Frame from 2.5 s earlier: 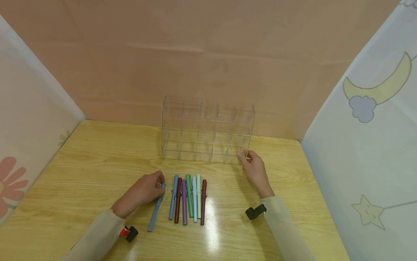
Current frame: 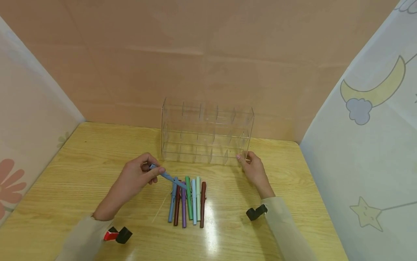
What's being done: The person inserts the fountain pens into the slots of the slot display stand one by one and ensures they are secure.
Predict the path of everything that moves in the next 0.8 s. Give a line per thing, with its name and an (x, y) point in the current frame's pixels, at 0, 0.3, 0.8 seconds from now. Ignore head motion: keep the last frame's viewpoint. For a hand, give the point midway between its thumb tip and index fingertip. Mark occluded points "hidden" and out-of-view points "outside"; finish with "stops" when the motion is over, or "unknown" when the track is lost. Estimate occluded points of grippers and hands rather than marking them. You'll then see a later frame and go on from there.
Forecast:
blue fountain pen: (168, 177) (176, 170) (187, 163)
left hand: (163, 170) (169, 167) (182, 162)

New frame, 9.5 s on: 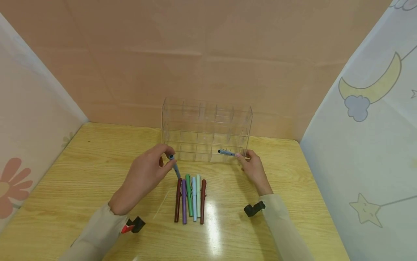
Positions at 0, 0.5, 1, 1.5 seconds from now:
blue fountain pen: (175, 167) (187, 156) (197, 151) (202, 147)
left hand: (177, 160) (187, 151) (196, 146) (201, 142)

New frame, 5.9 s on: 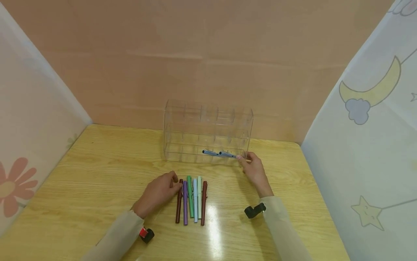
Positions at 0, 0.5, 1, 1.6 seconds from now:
dark red fountain pen: (179, 201) (179, 201) (169, 200) (169, 185)
left hand: (181, 186) (183, 190) (178, 195) (180, 178)

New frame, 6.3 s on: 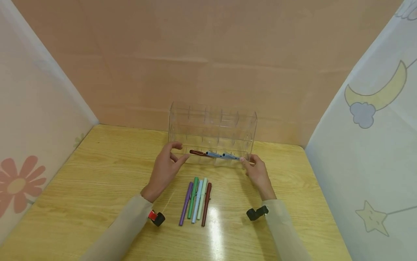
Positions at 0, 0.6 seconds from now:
left hand: (187, 151) (182, 161)

